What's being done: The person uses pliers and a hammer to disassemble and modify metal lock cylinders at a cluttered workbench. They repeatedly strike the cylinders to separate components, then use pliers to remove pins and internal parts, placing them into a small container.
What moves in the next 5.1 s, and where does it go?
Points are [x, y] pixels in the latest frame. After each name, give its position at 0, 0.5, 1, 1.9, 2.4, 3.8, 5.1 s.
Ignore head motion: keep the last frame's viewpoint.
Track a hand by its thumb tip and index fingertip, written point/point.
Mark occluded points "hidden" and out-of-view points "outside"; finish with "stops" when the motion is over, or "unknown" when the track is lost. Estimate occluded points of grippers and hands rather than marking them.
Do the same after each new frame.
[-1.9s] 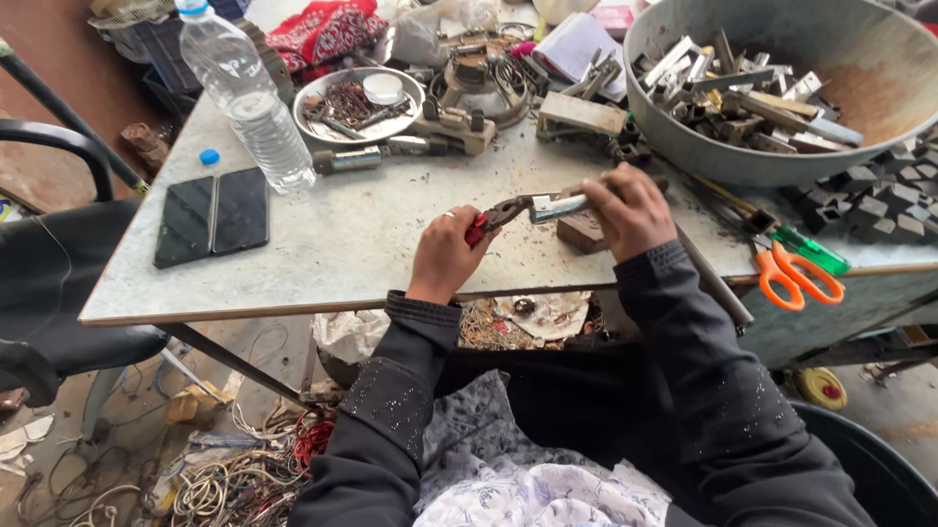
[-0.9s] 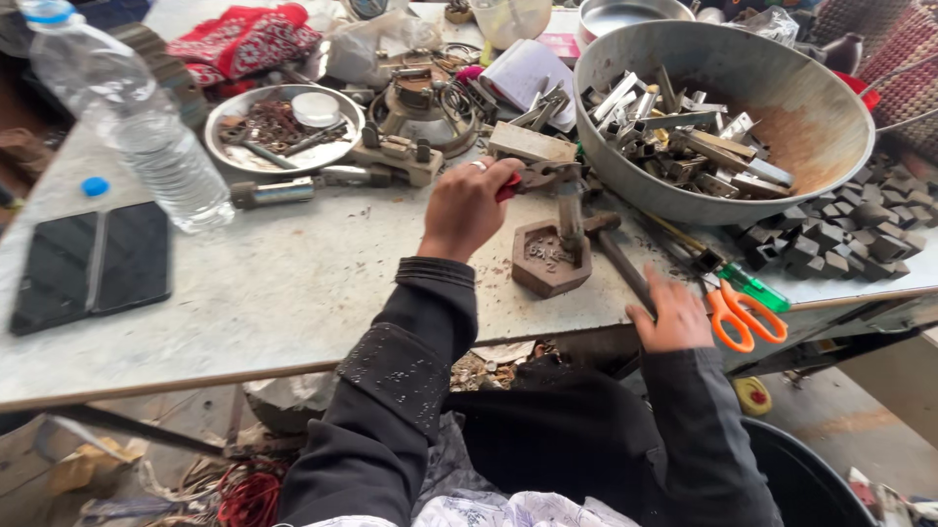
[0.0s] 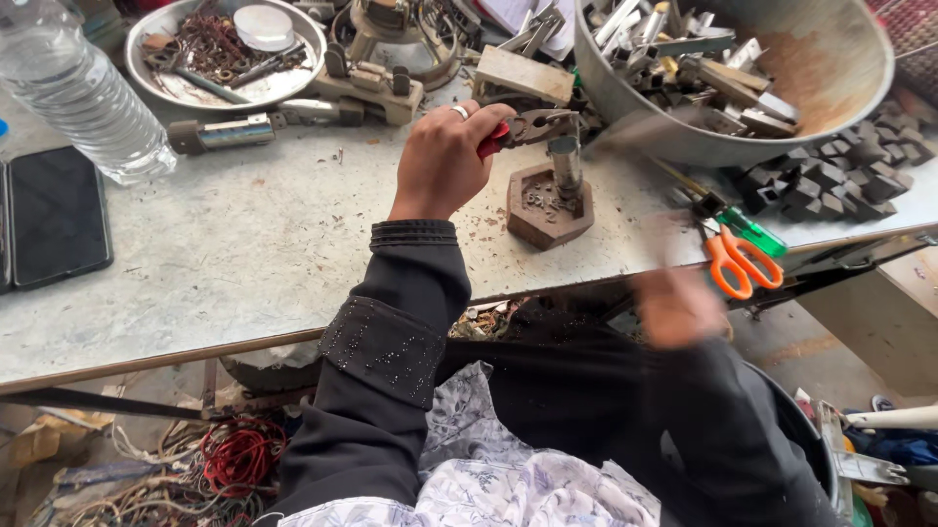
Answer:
red-handled pliers: [516, 130] [518, 125] [502, 123] [497, 122] [494, 126] [500, 124] [412, 97]
hammer: [655, 190] [612, 221] [606, 208] [793, 215] [868, 206] [711, 220] [711, 220]
shiny metal tube: [566, 164] [568, 158] [563, 161] [554, 153] [551, 156] [562, 144] [460, 35]
black plastic end cap: [569, 198] [569, 193] [567, 190] [564, 184] [564, 189] [589, 191] [771, 192]
left hand: [495, 137]/[506, 116] [493, 137]/[509, 112] [485, 131]/[498, 110] [476, 133]/[487, 109] [474, 134]/[489, 114] [504, 135]/[502, 114] [444, 88]/[451, 86]
right hand: [645, 269]/[685, 208] [621, 265]/[641, 211] [616, 270]/[647, 208] [770, 281]/[726, 234] [722, 296]/[766, 233] [572, 201]/[599, 156] [739, 200]/[797, 171]

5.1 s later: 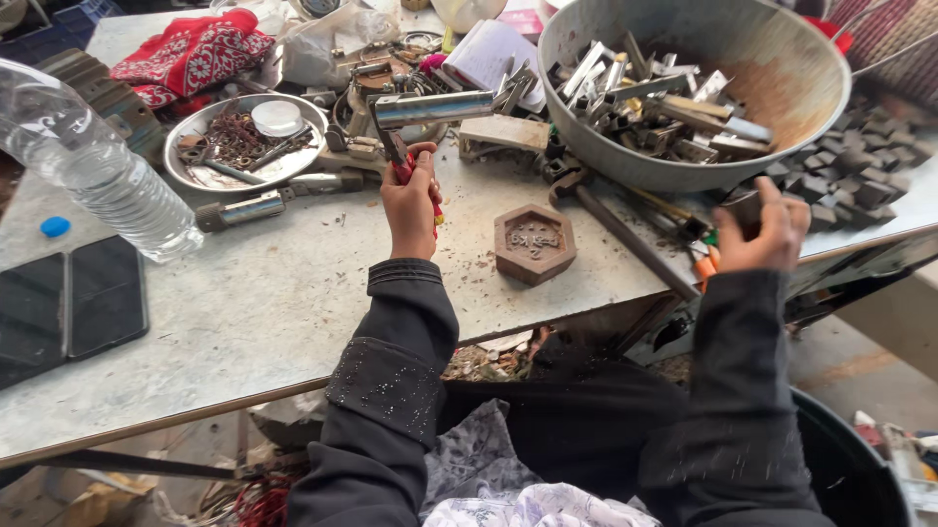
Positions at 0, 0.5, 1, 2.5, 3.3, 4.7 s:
red-handled pliers: [400, 164] [418, 155] [400, 161] [417, 170] [417, 168] [425, 163]
shiny metal tube: [435, 108] [473, 122] [440, 112] [458, 122] [468, 127] [684, 72]
left hand: [427, 153]/[433, 151] [444, 157]/[450, 155] [424, 159]/[433, 158] [440, 164]/[448, 167] [440, 166]/[446, 168] [445, 168]/[435, 154]
right hand: [715, 219]/[763, 188] [643, 204]/[676, 153] [507, 117]/[509, 104] [511, 134]/[503, 119] [520, 130]/[523, 109] [619, 95]/[655, 71]

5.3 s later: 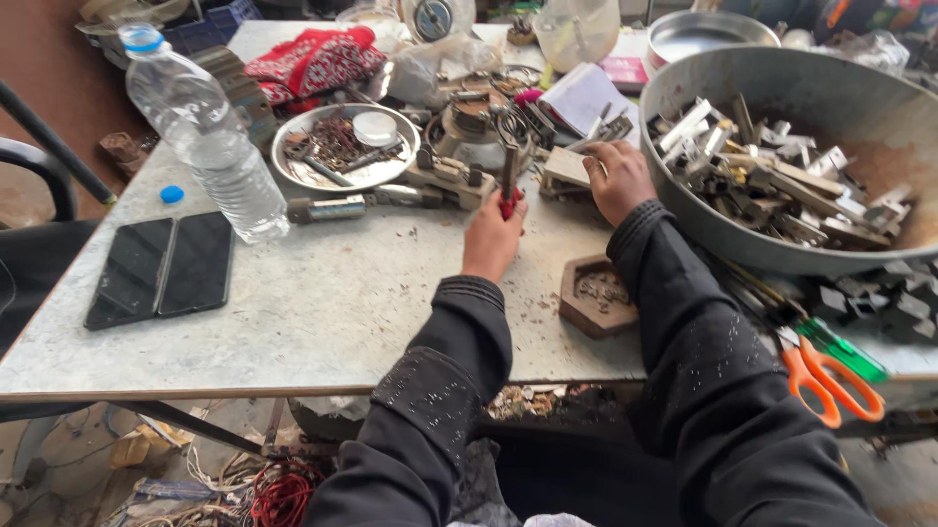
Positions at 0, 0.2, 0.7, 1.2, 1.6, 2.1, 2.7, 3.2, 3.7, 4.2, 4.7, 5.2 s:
red-handled pliers: [509, 187] [511, 185] [510, 183] [504, 173] [474, 184] [490, 184] [494, 191] [489, 191] [497, 205] [505, 211] [511, 213] [504, 225]
metal bracket piece with dark end: hidden [604, 120] [593, 90] [616, 140] [566, 185] [570, 165] [569, 188] [576, 196] [578, 210] [575, 212] [582, 210] [575, 216]
left hand: [524, 201]/[519, 199] [524, 198]/[516, 193] [518, 196]/[508, 179] [508, 186]/[499, 165] [492, 199]/[465, 167] [496, 205]/[475, 162] [502, 203]/[488, 167] [482, 206]/[479, 157] [477, 216]/[499, 168] [486, 214]/[508, 178] [490, 207]/[511, 185] [487, 213]/[489, 219]
right hand: [588, 158]/[590, 148] [570, 141]/[584, 146] [575, 121]/[578, 104] [609, 167]/[603, 148] [560, 228]/[572, 179] [574, 209]/[571, 185] [571, 211]/[585, 175] [581, 214]/[579, 186] [588, 223]/[578, 199] [589, 219]/[575, 199] [589, 223]/[587, 200] [581, 226]/[580, 204]

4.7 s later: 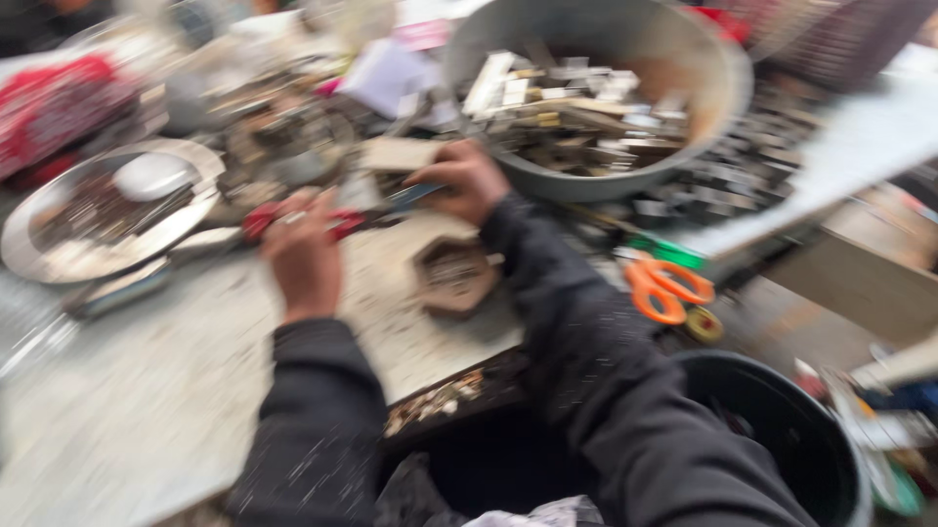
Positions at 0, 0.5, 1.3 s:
metal bracket piece with dark end: [413, 195] [407, 203] [393, 196]
left hand: [314, 222]/[328, 191] [315, 229]/[320, 234] [333, 230]/[320, 239]
right hand: [426, 205]/[414, 182] [419, 211]/[408, 190] [391, 219]/[395, 163]

